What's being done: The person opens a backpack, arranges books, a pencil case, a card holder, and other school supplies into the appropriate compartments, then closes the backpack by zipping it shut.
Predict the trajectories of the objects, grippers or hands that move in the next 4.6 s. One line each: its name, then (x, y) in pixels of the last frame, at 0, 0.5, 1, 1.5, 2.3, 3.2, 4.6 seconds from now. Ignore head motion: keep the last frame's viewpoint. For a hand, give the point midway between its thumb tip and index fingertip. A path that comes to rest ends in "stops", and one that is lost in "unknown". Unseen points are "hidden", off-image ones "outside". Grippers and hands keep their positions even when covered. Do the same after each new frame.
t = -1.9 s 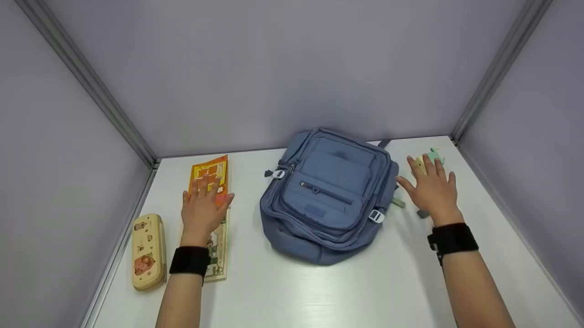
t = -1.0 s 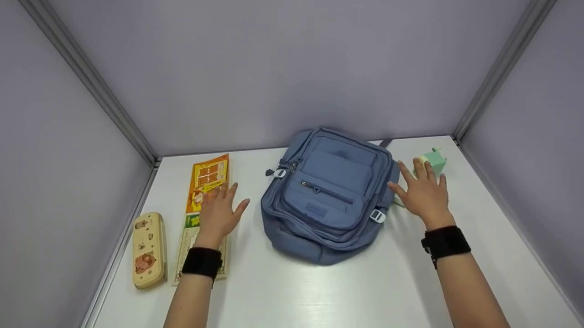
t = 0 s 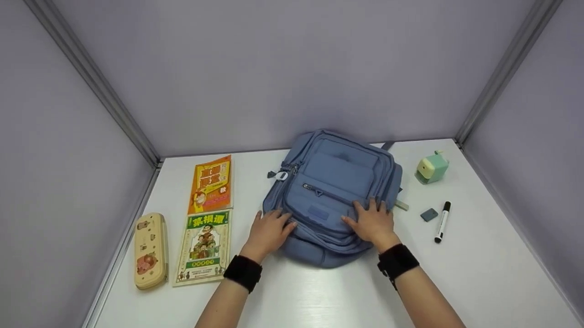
blue backpack: (331, 198) (329, 202) (323, 206) stops
left hand: (294, 217) (299, 232) (306, 245) (288, 230) (262, 203) (262, 214) (264, 251)

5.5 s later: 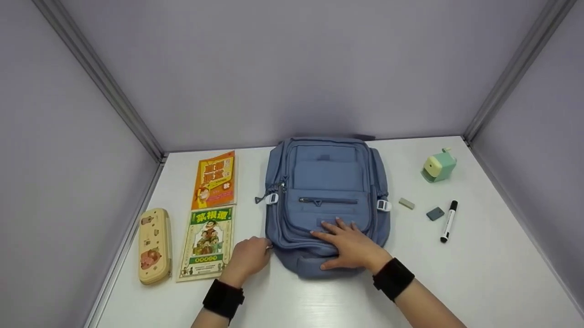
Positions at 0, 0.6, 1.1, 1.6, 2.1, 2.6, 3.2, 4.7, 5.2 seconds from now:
left hand: (271, 249) (270, 239) (276, 241) (300, 253) (317, 255) (311, 241) (305, 230) (299, 228) (298, 229)
right hand: (317, 247) (316, 235) (317, 232) (316, 233) (318, 234) (311, 247) (322, 246) (337, 245) (357, 241)

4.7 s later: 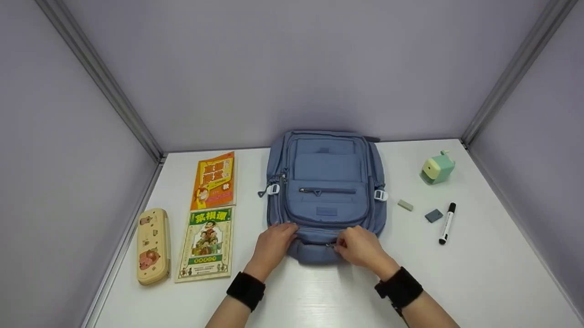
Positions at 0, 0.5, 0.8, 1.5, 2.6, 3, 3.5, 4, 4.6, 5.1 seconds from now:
left hand: (299, 229) (297, 230) (296, 232) (295, 232) (294, 233) (294, 232) (296, 233) (295, 234) (295, 225) (292, 218)
right hand: (337, 246) (357, 242) (365, 240) (391, 226) (397, 205) (395, 201) (393, 198) (374, 192) (329, 230) (337, 224)

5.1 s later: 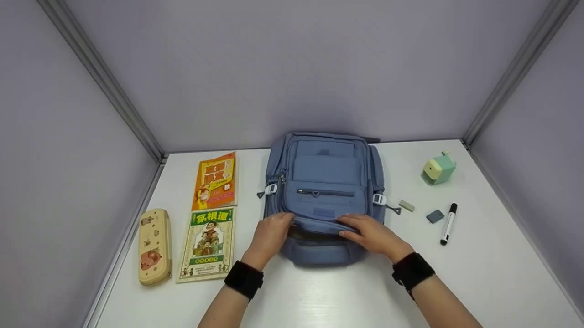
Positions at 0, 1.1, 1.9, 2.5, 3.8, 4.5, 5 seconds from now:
green and cream illustrated book: (208, 242) (208, 242) (208, 242) (210, 241) (226, 243) (224, 220) (227, 213)
left hand: (294, 219) (292, 216) (225, 216) (212, 232) (208, 247) (208, 217) (206, 209)
right hand: (338, 225) (347, 217) (352, 195) (357, 188) stops

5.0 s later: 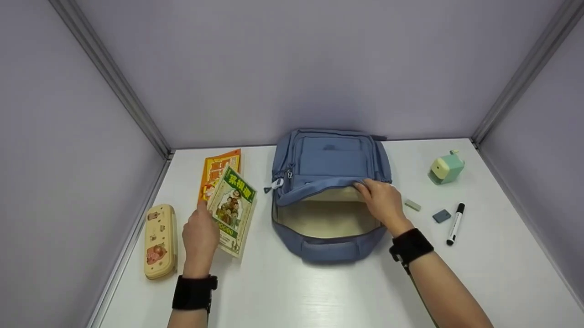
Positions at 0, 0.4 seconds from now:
green and cream illustrated book: (232, 210) (238, 192)

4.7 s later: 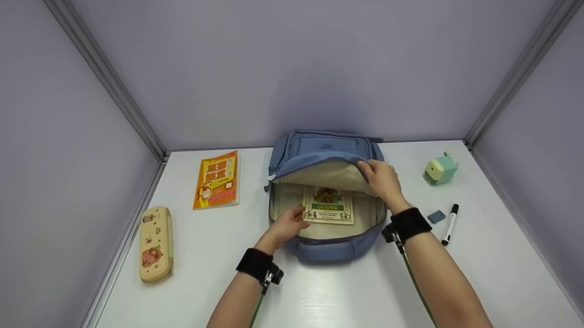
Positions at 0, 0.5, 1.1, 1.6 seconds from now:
left hand: (307, 212) (267, 204) (240, 202) (244, 207)

